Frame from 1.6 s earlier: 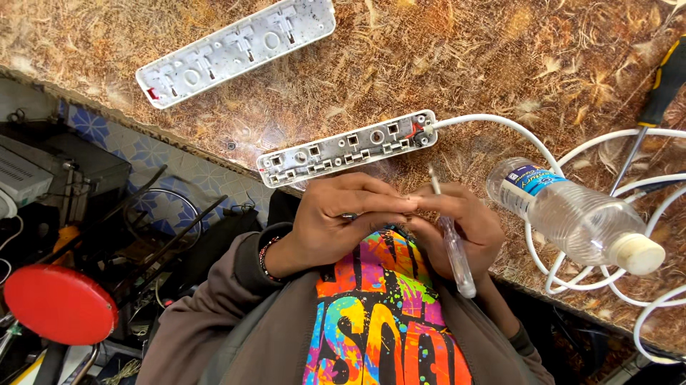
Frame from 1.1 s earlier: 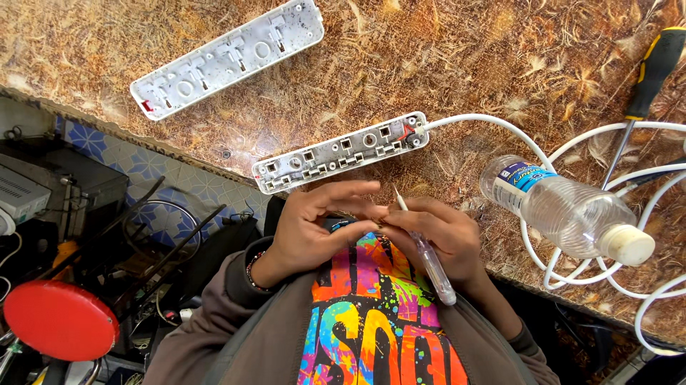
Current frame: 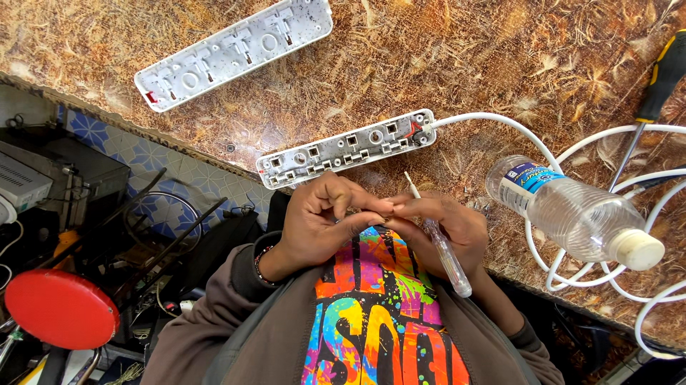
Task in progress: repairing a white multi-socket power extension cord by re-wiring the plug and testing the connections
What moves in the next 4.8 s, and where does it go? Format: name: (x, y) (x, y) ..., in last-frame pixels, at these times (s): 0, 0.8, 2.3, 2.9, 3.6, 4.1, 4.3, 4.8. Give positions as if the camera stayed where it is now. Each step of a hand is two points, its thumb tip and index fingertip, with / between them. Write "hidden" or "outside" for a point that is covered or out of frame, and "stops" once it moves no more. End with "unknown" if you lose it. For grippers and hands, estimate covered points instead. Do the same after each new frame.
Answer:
clear-handled tester screwdriver: (438, 237) (402, 180) (394, 196) (453, 182) (453, 178) (465, 166) (460, 163) (469, 147)
left hand: (381, 221)/(342, 221) (352, 171)/(346, 146) (356, 166)/(349, 131) (357, 167)/(351, 133) (357, 168)/(352, 132) (357, 171)/(354, 134) stops
right hand: (389, 220)/(398, 212) (386, 158)/(389, 150) (387, 166)/(378, 147) (425, 165)/(429, 152) (428, 160)/(429, 153) (426, 159)/(427, 151) (422, 153)/(422, 146) (425, 154)/(423, 147)

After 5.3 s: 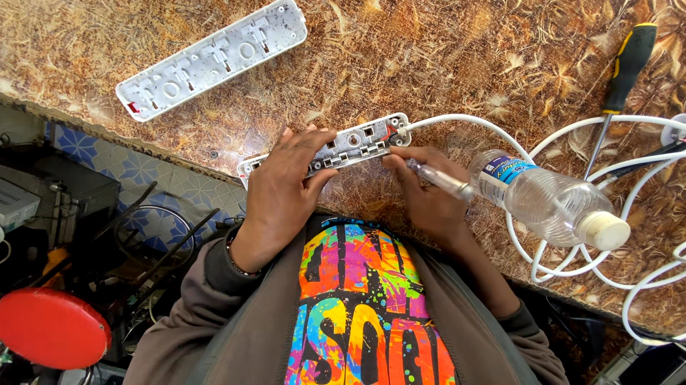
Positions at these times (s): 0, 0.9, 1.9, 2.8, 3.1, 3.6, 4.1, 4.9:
clear-handled tester screwdriver: (429, 174) (420, 192) (432, 178) (435, 173) (427, 171) (422, 153) (422, 152) (444, 186)
left hand: (339, 170)/(335, 133) (339, 171)/(337, 133) (335, 170)/(336, 141) stops
right hand: (399, 157)/(396, 149) (387, 168)/(386, 157) (409, 158)/(408, 155) (416, 152)/(414, 154) (400, 150)/(406, 149) (387, 143)/(394, 144) (393, 137)/(397, 145) (417, 196)/(421, 190)

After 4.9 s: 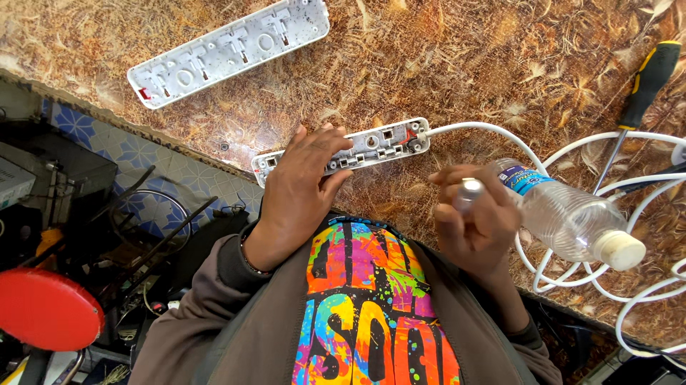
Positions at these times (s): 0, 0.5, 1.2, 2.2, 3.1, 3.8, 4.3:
white power strip base with cord: (342, 151) (329, 156) (329, 156) (324, 161) (329, 157) (338, 170) (351, 148)
white power strip socket cover: (228, 51) (228, 51) (331, 165) (337, 167) (341, 165) (336, 159) (357, 129)
clear-handled tester screwdriver: (465, 195) (414, 197) stops
left hand: (354, 172)/(352, 144) (211, 91)/(163, 35) (249, 169)/(282, 201) (281, 208)/(263, 167) (280, 197)/(266, 160) (281, 206)/(268, 151) (314, 167)/(282, 107)
right hand: (437, 203)/(440, 197) (399, 207)/(404, 182) (390, 178)/(418, 140) (398, 172)/(392, 131) (399, 174)/(395, 125) (396, 163)/(400, 119) (401, 151)/(423, 98)

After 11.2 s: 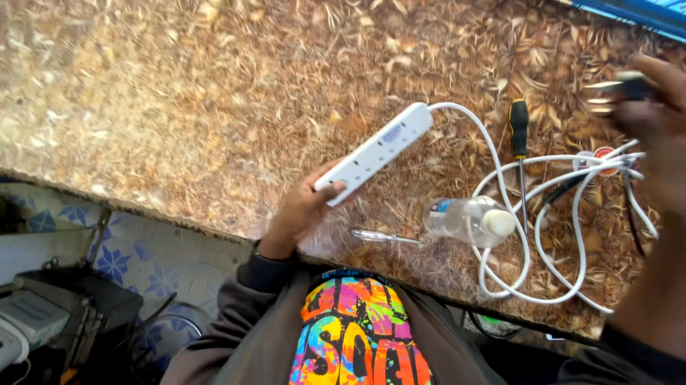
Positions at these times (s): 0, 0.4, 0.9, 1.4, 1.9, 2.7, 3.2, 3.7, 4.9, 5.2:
white power strip base with cord: (375, 157) (397, 150) (399, 148) (396, 145) (399, 138) (393, 133) (394, 133) (389, 153) (401, 157) (406, 154)
white power strip socket cover: (374, 154) (398, 147) (398, 145) (395, 143) (398, 136) (392, 131) (393, 131) (388, 151) (402, 156) (407, 156)
black three-pin plug with cable: (628, 92) (456, 105) (443, 113) (438, 111) (443, 106) (437, 107) (436, 108) (425, 117) (436, 125) (451, 129)
left hand: (345, 185)/(347, 158) (370, 179)/(374, 157) (370, 174)/(375, 157) (359, 161)/(380, 154) (363, 144)/(386, 122) (418, 192)/(376, 190) (408, 165)/(374, 183) (369, 177)/(370, 158) (381, 190)/(384, 162) (386, 190)/(387, 153)
right hand: (620, 105)/(636, 61) (450, 125)/(462, 93) (437, 131)/(447, 102) (436, 128)/(442, 100) (442, 125)/(447, 91) (432, 128)/(440, 97) (430, 128)/(438, 96) (419, 135)/(422, 105) (419, 141)/(441, 89) (436, 152)/(445, 107)

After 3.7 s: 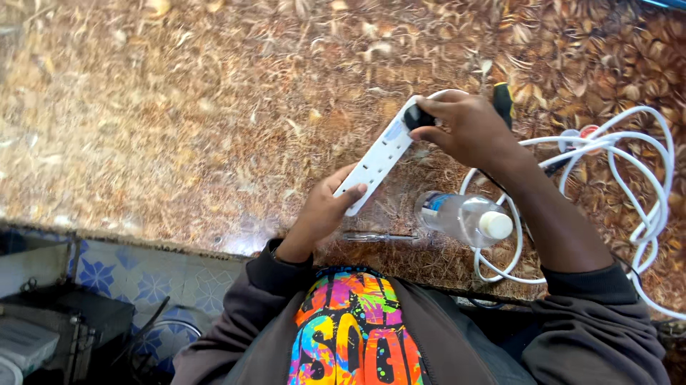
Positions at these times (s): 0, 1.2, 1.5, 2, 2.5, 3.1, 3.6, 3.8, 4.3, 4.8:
white power strip base with cord: (383, 158) (395, 160) (400, 157) (405, 156) (413, 149) (425, 154) (400, 152) (401, 156) (391, 153) (392, 149)
white power strip socket cover: (382, 156) (396, 159) (402, 159) (408, 160) (418, 151) (429, 157) (402, 152) (402, 155) (392, 153) (393, 147)
black three-pin plug with cable: (418, 117) (429, 123) (447, 129) (451, 126) (456, 129) (455, 132) (442, 130) (439, 132) (415, 122) (445, 112)
left hand: (365, 187)/(363, 163) (378, 198)/(376, 165) (384, 199)/(380, 157) (390, 196)/(380, 153) (389, 195)/(379, 152) (398, 198)/(402, 155) (392, 198)/(384, 157) (394, 194)/(383, 152) (385, 183)/(374, 143) (383, 186)/(370, 149)
right hand: (413, 137)/(414, 103) (413, 142)/(433, 84) (433, 155)/(439, 105) (443, 147)/(434, 107) (441, 158)/(470, 76) (458, 139)/(453, 110) (439, 132)/(452, 120) (419, 151)/(441, 123) (405, 139)/(423, 119) (431, 126)/(448, 106)

